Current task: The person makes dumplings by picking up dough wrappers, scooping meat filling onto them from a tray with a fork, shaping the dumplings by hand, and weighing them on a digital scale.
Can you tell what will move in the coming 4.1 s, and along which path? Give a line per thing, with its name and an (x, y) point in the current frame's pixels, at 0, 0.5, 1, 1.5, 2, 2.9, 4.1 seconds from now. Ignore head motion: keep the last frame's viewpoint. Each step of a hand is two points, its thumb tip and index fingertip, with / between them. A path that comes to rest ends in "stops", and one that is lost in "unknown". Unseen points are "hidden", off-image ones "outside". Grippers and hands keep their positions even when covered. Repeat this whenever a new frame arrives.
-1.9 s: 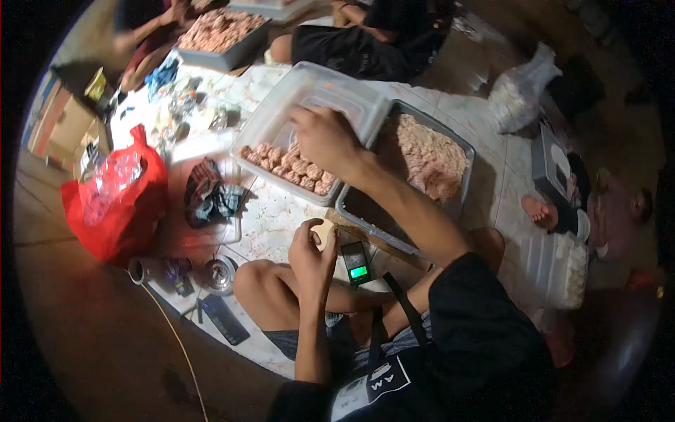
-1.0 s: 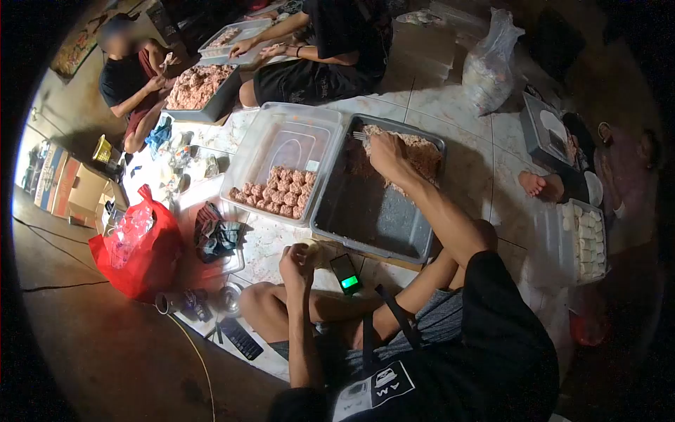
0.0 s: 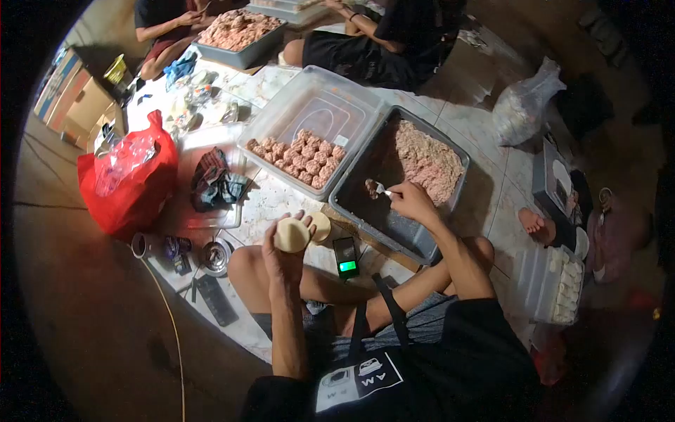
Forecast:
metal fork with blue handle: (388, 193) (375, 241) (359, 256) (352, 254) (372, 249) (401, 232) (405, 259)
round dumpling wrapper with meat filling: (291, 235) (331, 231) (319, 245) (324, 251) (361, 265) (350, 255) (367, 251)
left hand: (270, 223)/(288, 214) (285, 228)/(328, 211) (283, 242)/(320, 224) (282, 239)/(329, 226) (347, 249)/(363, 246) (366, 252)/(351, 242) (392, 260)/(377, 244)
right hand: (394, 196)/(389, 189) (396, 252)/(390, 245) (377, 270)/(368, 261) (369, 266)/(363, 257) (373, 258)/(370, 248) (400, 239)/(395, 237) (416, 263)/(413, 263)

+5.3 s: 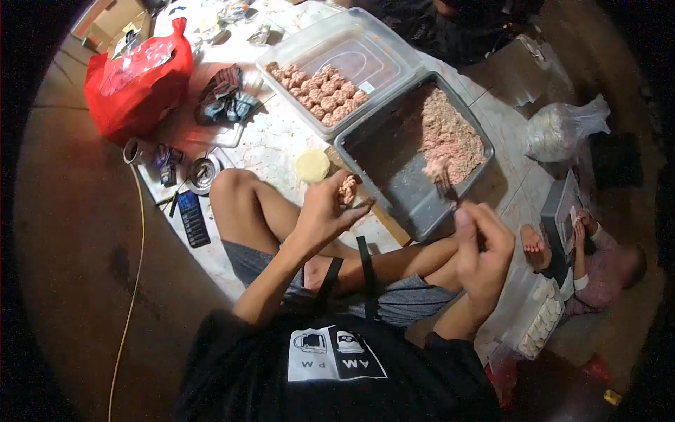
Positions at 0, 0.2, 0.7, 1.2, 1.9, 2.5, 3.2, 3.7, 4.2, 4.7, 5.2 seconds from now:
metal fork with blue handle: (455, 203) (442, 187) (382, 224) (377, 227) (422, 207) (423, 160) (420, 153) (427, 139) (410, 155) (404, 174) (375, 201)
round dumpling wrapper with meat filling: (347, 190) (340, 193) (364, 201) (351, 202) (331, 207) (302, 189) (325, 195) (337, 197) stops
round dumpling wrapper with meat filling: hidden hidden hidden hidden hidden hidden hidden hidden (282, 148) (323, 172) (338, 182)
left hand: (368, 198)/(355, 194) (371, 205)/(361, 192) (364, 212)/(361, 198) (359, 214)/(355, 203) (365, 217)/(354, 207) (325, 188)/(312, 180) (341, 208)/(343, 186) (321, 175)/(318, 164) (292, 151)/(294, 154) (307, 153)/(329, 151) (297, 157)/(344, 159)
right hand: (462, 210)/(461, 211) (444, 184)/(445, 189) (393, 226)/(398, 231) (391, 239)/(397, 239) (433, 209)/(429, 216) (426, 175)/(426, 166) (427, 163)/(427, 157) (428, 146)/(427, 143) (413, 159)/(410, 158) (414, 190)/(408, 175) (388, 217)/(384, 207)

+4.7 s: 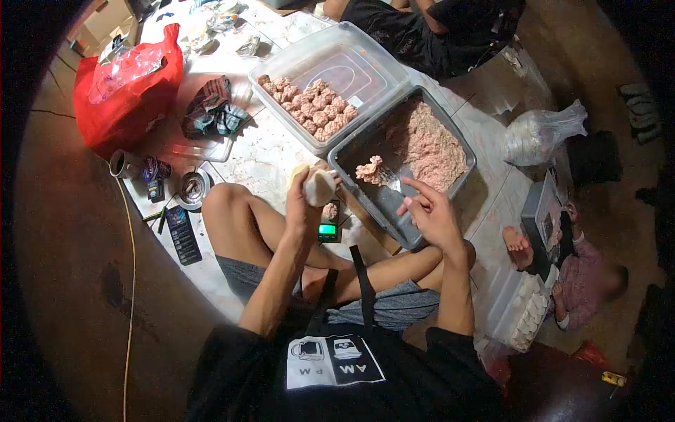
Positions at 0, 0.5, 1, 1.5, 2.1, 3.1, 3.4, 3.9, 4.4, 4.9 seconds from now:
metal fork with blue handle: (398, 187) (376, 214) (405, 143) (408, 151) (407, 190) (387, 174) (366, 215) (346, 223) (401, 163) (394, 141)
round dumpling wrapper with meat filling: (320, 187) (335, 196) (324, 200) (296, 199) (309, 208) (324, 210) (327, 200) (315, 207) (302, 210) (282, 205)
left hand: (304, 168)/(324, 166) (295, 173)/(341, 174) (305, 180)/(332, 185) (282, 181)/(305, 177) (297, 189)/(319, 185) (310, 192)/(333, 189) (293, 182)/(333, 179) (279, 190)/(322, 184) (268, 190)/(310, 190) (253, 189)/(291, 183)
right hand: (408, 201)/(401, 188) (388, 229)/(384, 220) (409, 153)/(409, 149) (408, 157)/(406, 154) (404, 189)/(404, 191) (389, 172)/(390, 171) (375, 219)/(370, 205) (353, 229)/(349, 222) (405, 177)/(406, 165) (397, 143)/(400, 144)

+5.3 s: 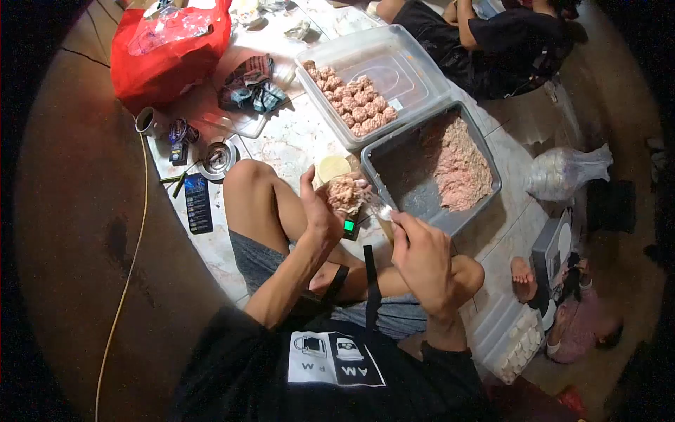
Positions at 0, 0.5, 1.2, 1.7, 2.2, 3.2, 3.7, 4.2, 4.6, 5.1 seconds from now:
metal fork with blue handle: (387, 214) (393, 192) (394, 228) (412, 224) (409, 238) (413, 254) (415, 240) (459, 220) (413, 245) (411, 240)
round dumpling wrapper with meat filling: (345, 195) (371, 219) (382, 216) (372, 200) (378, 224) (381, 220) (379, 220) (364, 211) (384, 222) (384, 219)
left hand: (309, 167)/(356, 173) (348, 185)/(379, 189) (396, 234)/(388, 206) (411, 233)/(392, 198) (396, 239)/(396, 220) (418, 246)/(397, 228) (393, 227)/(384, 221) (399, 224)/(380, 222) (388, 229)/(382, 220) (391, 231)/(382, 216)
right hand: (397, 225)/(397, 218) (384, 209)/(388, 211) (393, 239)/(388, 229) (421, 247)/(421, 237) (415, 250)/(406, 243) (414, 266)/(415, 264) (417, 244)/(419, 244) (462, 214)/(464, 223) (423, 249)/(425, 253) (425, 247)/(428, 255)

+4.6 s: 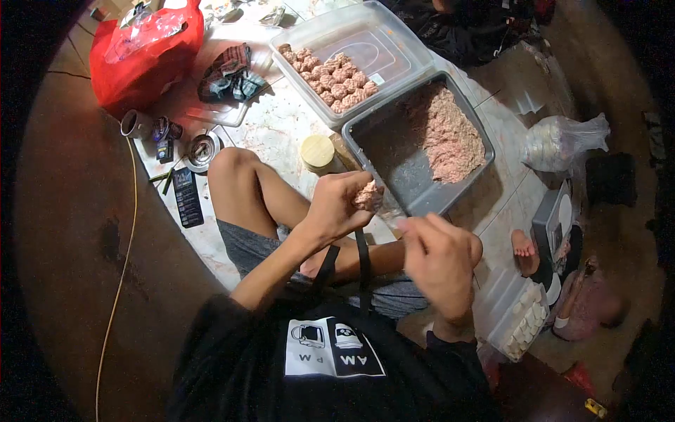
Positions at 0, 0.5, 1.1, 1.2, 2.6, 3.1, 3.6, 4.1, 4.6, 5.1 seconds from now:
metal fork with blue handle: (399, 218) (395, 213) (393, 209) (426, 188) (392, 161) (392, 161) (392, 161) (392, 161) (392, 161) (406, 175)
round dumpling wrapper with meat filling: (367, 196) (365, 193) (358, 194) (340, 162) (253, 166) (259, 170) (279, 143) hidden hidden hidden
left hand: (372, 204)/(364, 194) (374, 205)/(363, 189) (374, 192)/(357, 190) (365, 173)/(351, 171) (284, 150)/(271, 166) (284, 165)/(274, 163) (305, 157)/(278, 120) (246, 141)/(262, 131) (291, 136)/(287, 132) (316, 154)/(313, 151)
right hand: (407, 221)/(410, 226) (407, 218)/(412, 227) (401, 218)/(402, 215) (428, 183)/(427, 179) (331, 102)/(331, 86) (287, 19)/(310, 39) (296, 141)/(274, 89) (303, 32)/(328, 44) (307, 44)/(315, 39) (405, 161)/(417, 168)

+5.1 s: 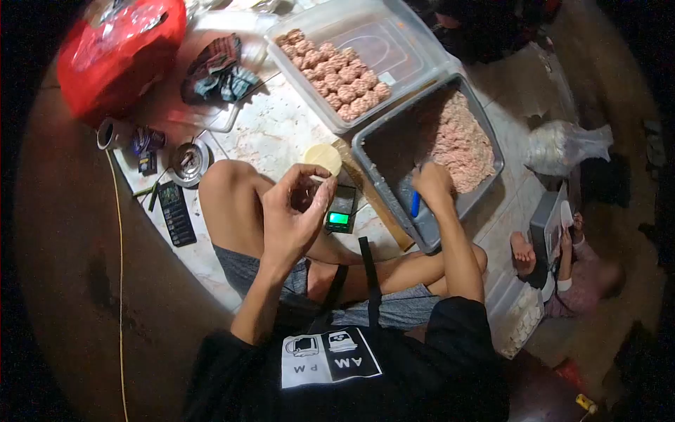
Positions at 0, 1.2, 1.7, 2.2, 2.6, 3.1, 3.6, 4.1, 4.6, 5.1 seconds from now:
metal fork with blue handle: (417, 188) (431, 148) (397, 206) (382, 212) (345, 210) (433, 155) (431, 124) (357, 212) (391, 182) (412, 188)
round dumpling wrapper with meat filling: hidden (308, 154) (365, 173) (325, 179) (329, 185) (308, 198) (317, 181) (306, 185) (310, 196) (326, 202)
left hand: (331, 182)/(326, 177) (299, 146)/(301, 144) (390, 175)/(388, 164) (274, 155)/(338, 157) (275, 155)/(343, 149) (288, 175)/(321, 178) (292, 154)/(329, 155) (262, 159)/(325, 159) (273, 164)/(332, 164) (355, 214)/(341, 188)
right hand: (414, 171)/(426, 177) (434, 159)/(434, 160) (397, 207)/(395, 200) (394, 218)/(393, 213) (360, 218)/(358, 214) (438, 156)/(440, 153) (431, 126)/(432, 126) (366, 227)/(364, 219) (375, 194)/(383, 189) (411, 194)/(413, 185)

